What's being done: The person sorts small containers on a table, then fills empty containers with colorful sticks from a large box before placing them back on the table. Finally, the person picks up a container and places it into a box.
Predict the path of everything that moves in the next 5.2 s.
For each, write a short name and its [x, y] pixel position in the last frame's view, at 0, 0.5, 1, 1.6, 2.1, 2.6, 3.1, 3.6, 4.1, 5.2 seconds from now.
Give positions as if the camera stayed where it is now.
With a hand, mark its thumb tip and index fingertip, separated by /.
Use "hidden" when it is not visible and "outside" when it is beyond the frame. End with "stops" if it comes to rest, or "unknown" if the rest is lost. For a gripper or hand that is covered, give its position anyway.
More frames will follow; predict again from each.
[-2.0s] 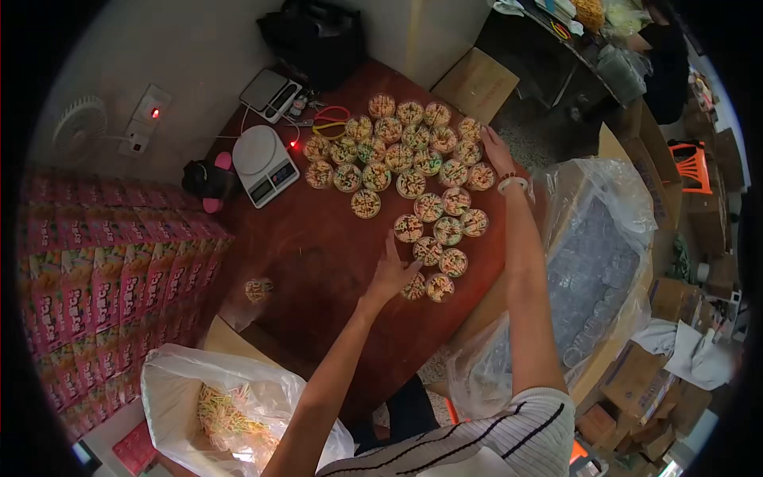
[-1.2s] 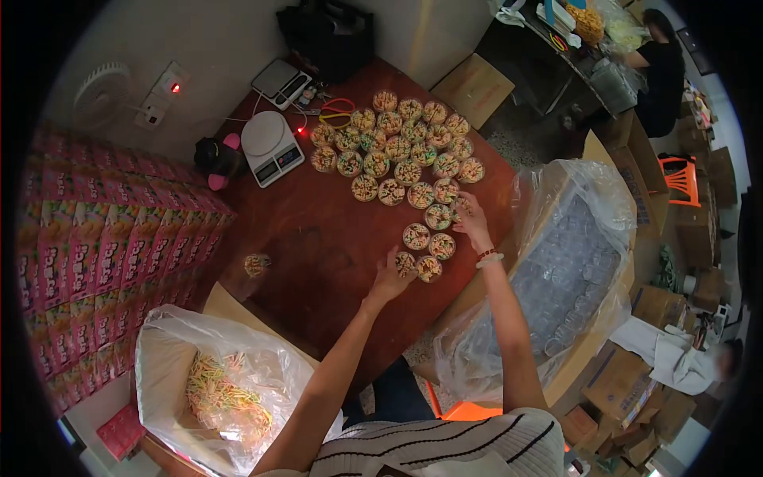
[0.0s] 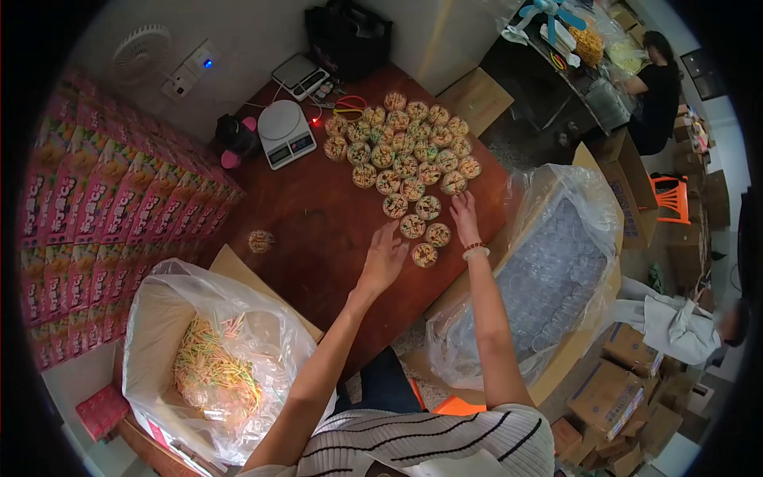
clear cup of colorful sticks: [428, 207] [438, 194] [438, 194] [438, 194] [438, 194] [438, 194] hidden hidden hidden hidden
clear cup of colorful sticks: [412, 227] [412, 227] [420, 210] [420, 212] [420, 212] [420, 212] hidden hidden hidden hidden
clear cup of colorful sticks: [438, 235] [438, 235] [448, 230] [461, 224] [486, 156] [480, 151] hidden hidden hidden hidden
clear cup of colorful sticks: [424, 255] [424, 255] [424, 255] [448, 238] [483, 170] [485, 177] [476, 185] stops
clear plastic cup: hidden hidden hidden hidden hidden hidden hidden [206, 397] [228, 386] [208, 392]
left hand: [405, 244]/[397, 220] [375, 332]/[378, 315] [364, 349]/[365, 331] [365, 360]/[367, 342] [363, 342]/[365, 326] [366, 346]/[368, 327] [219, 401]/[212, 389] [209, 396]/[190, 393] [225, 352]/[212, 331] [182, 401]/[180, 384]
right hand: [455, 196]/[465, 189] [436, 204]/[450, 200] [422, 224]/[443, 202] [439, 239]/[466, 217] [479, 181]/[490, 150] [477, 184]/[499, 156] [310, 304]/[308, 277] [219, 412]/[199, 392] [227, 396]/[218, 372] [209, 402]/[193, 381]

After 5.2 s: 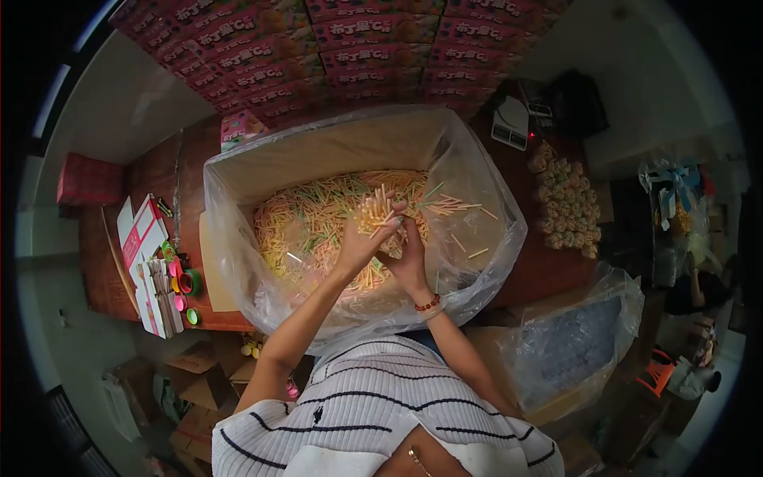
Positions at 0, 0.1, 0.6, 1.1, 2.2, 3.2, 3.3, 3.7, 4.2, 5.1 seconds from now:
clear plastic cup: [395, 236] [393, 239] [439, 241] [419, 248] [408, 233] [398, 239] [398, 239] [389, 245] [390, 247] [399, 251]
bunch of colorful sticks: [377, 212] [378, 223] [437, 236] [418, 245] hidden hidden hidden hidden hidden hidden
bunch of colorful sticks: hidden hidden hidden [378, 207] [403, 229] hidden hidden hidden hidden hidden
bunch of colorful sticks: hidden hidden hidden hidden hidden [336, 225] [335, 222] [352, 230] [375, 233] hidden
left hand: [396, 219]/[399, 204] [398, 231]/[399, 205] [391, 258]/[409, 214] [389, 218]/[385, 213] [331, 241]/[349, 207] [350, 232]/[342, 211] [355, 225]/[351, 208] [380, 229]/[380, 219] [380, 240]/[395, 219] [375, 245]/[371, 230]
right hand: [373, 247]/[393, 214] [371, 249]/[390, 215] [420, 252]/[447, 222] [408, 260]/[429, 231] [392, 242]/[414, 203] [400, 252]/[405, 222] [387, 252]/[398, 220] [374, 258]/[388, 227] [373, 256]/[392, 225] [390, 252]/[409, 225]

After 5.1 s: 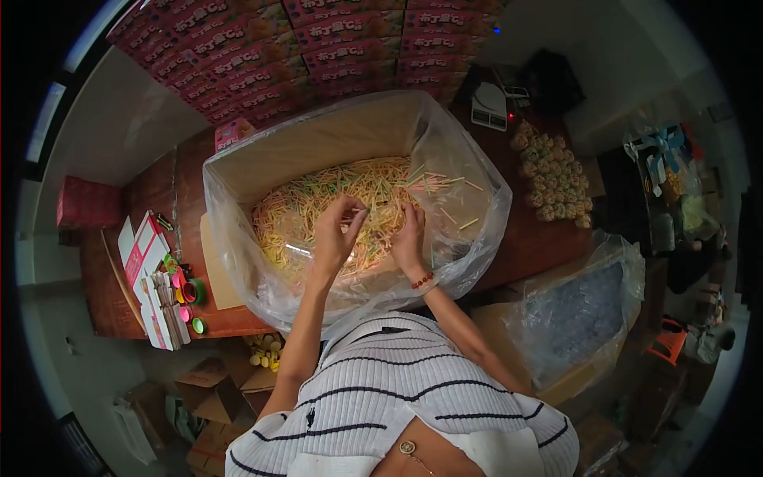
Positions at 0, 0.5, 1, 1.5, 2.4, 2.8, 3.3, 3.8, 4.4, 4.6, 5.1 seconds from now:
clear plastic cup: [391, 227] [398, 227] [400, 228] [492, 232] [575, 223] stops
clear plastic cup: hidden hidden hidden hidden hidden [325, 225] [446, 218] [434, 227] [388, 228] [378, 230] [420, 234]
bunch of colorful sticks: hidden hidden hidden hidden hidden hidden hidden [358, 186] [368, 216] [378, 223] [418, 231]
left hand: [367, 217]/[362, 204] [385, 227]/[395, 209] [373, 219]/[377, 206] [391, 224]/[391, 186] [311, 237]/[291, 220] [321, 213]/[318, 208] [369, 218]/[374, 179] [374, 198]/[365, 181] [389, 213]/[383, 200] [391, 230]/[387, 200] [321, 216]/[340, 189]
right hand: [383, 229]/[398, 200] [385, 232]/[401, 209] [388, 236]/[406, 208] [482, 242]/[506, 216] [565, 233]/[579, 233] [442, 236]/[457, 201] [426, 225]/[451, 198] [419, 234]/[442, 210] [367, 237]/[383, 203] [360, 239]/[376, 205] [401, 245]/[423, 215]

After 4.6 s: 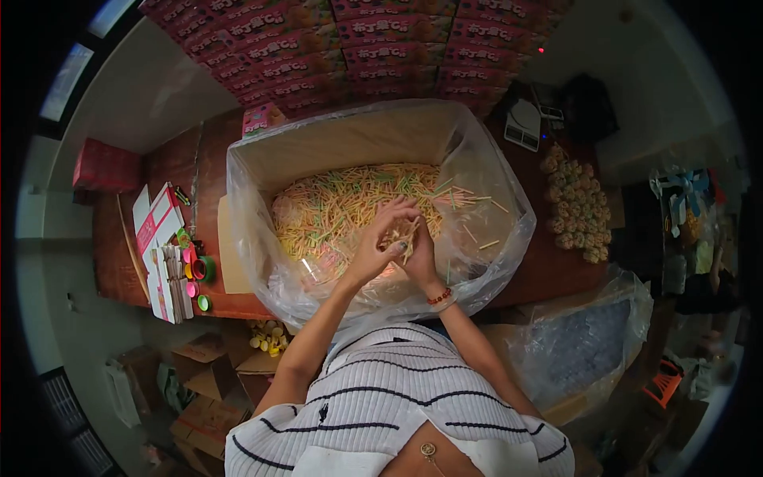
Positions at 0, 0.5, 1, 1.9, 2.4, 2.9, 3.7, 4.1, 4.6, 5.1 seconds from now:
clear plastic cup: [399, 241] [440, 250] [401, 244] [393, 243] [440, 223] [422, 225] [413, 246] [402, 248] [397, 238] [405, 247]
bunch of colorful sticks: [401, 235] [439, 246] [401, 240] hidden hidden hidden hidden hidden hidden hidden
bunch of colorful sticks: hidden hidden [361, 198] [388, 237] [437, 219] hidden hidden hidden hidden hidden
bunch of colorful sticks: hidden hidden hidden hidden hidden [390, 202] [389, 234] hidden hidden hidden
left hand: [414, 246]/[414, 214] [342, 214]/[365, 190] [365, 218]/[360, 188] [381, 238]/[388, 214] [383, 237]/[400, 201] [389, 218]/[390, 184] [404, 238]/[398, 219] [413, 245]/[414, 230] [408, 263]/[410, 234] [411, 262]/[423, 251]
right hand: [380, 247]/[400, 215] [419, 258]/[446, 231] [387, 257]/[400, 227] [373, 254]/[396, 221] [420, 238]/[440, 208] [415, 232]/[427, 205] [395, 253]/[418, 220] [393, 253]/[415, 223] [395, 254]/[415, 223] [405, 255]/[421, 227]

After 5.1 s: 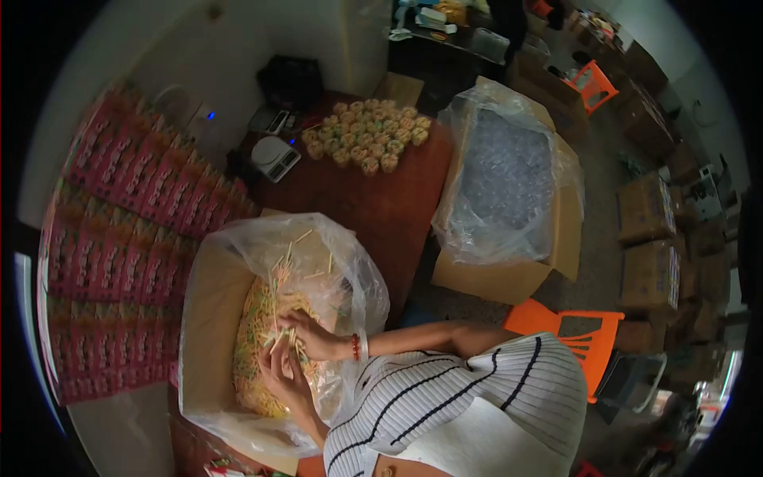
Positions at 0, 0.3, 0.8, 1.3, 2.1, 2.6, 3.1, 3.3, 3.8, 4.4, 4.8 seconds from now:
clear plastic cup: [290, 342] [293, 330] [291, 329] [293, 333] [306, 321] [409, 174] [411, 145] [404, 151] stops
clear plastic cup: hidden hidden hidden hidden hidden hidden [289, 371] [290, 384] [297, 317] [303, 292] [283, 325]
bunch of colorful sticks: hidden hidden hidden hidden hidden hidden hidden hidden hidden [261, 324] [238, 360]
left hand: [288, 353]/[282, 340] [277, 358]/[262, 345] [271, 358]/[263, 350] [288, 338]/[272, 327] [295, 321]/[286, 308] [265, 338]/[262, 335] [306, 369]/[269, 370] [302, 377]/[275, 383] [274, 322]/[251, 334] [273, 329]/[256, 331] [250, 344]/[241, 338]
right hand: [296, 345]/[274, 326] [290, 343]/[275, 311] [291, 348]/[278, 320] [293, 343]/[277, 325] [304, 334]/[289, 308] [401, 179]/[410, 162] [402, 147]/[417, 137] [345, 205]/[343, 187] [305, 329]/[277, 303] [301, 310]/[294, 284] [288, 341]/[273, 315]

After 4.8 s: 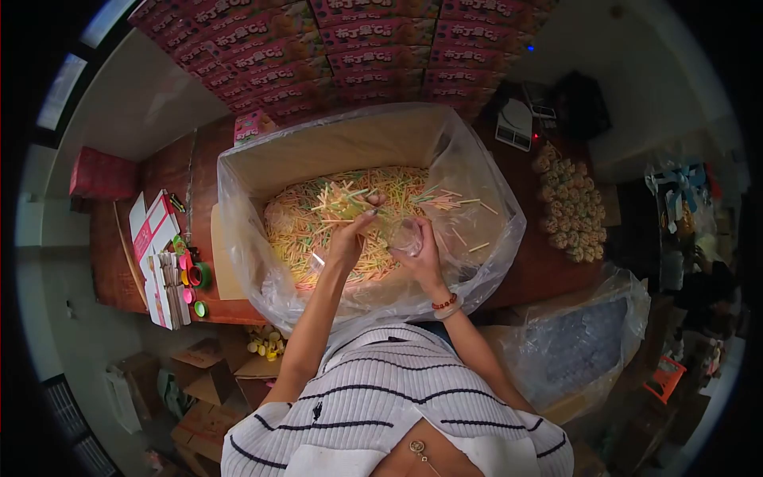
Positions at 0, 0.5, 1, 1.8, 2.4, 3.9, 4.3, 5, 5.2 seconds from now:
clear plastic cup: [404, 235] [401, 243] [407, 238] [419, 230] [415, 237] [419, 250] [414, 259] [490, 271] [559, 258]
bunch of colorful sticks: [341, 205] [380, 232] [405, 228] [419, 223] hidden hidden hidden hidden hidden
left hand: [371, 213]/[368, 197] [405, 243]/[390, 214] [381, 227]/[393, 202] [396, 242]/[403, 231] [398, 249]/[401, 231] [395, 255]/[397, 243] [415, 247]/[413, 236] [470, 305]/[493, 257] [487, 277]/[509, 237]
right hand: [390, 249]/[408, 219] [377, 254]/[399, 217] [385, 242]/[406, 213] [402, 233]/[423, 211] [394, 242]/[419, 216] [400, 259]/[429, 232] [394, 271]/[420, 242] [470, 279]/[501, 252] [550, 256]/[570, 257]

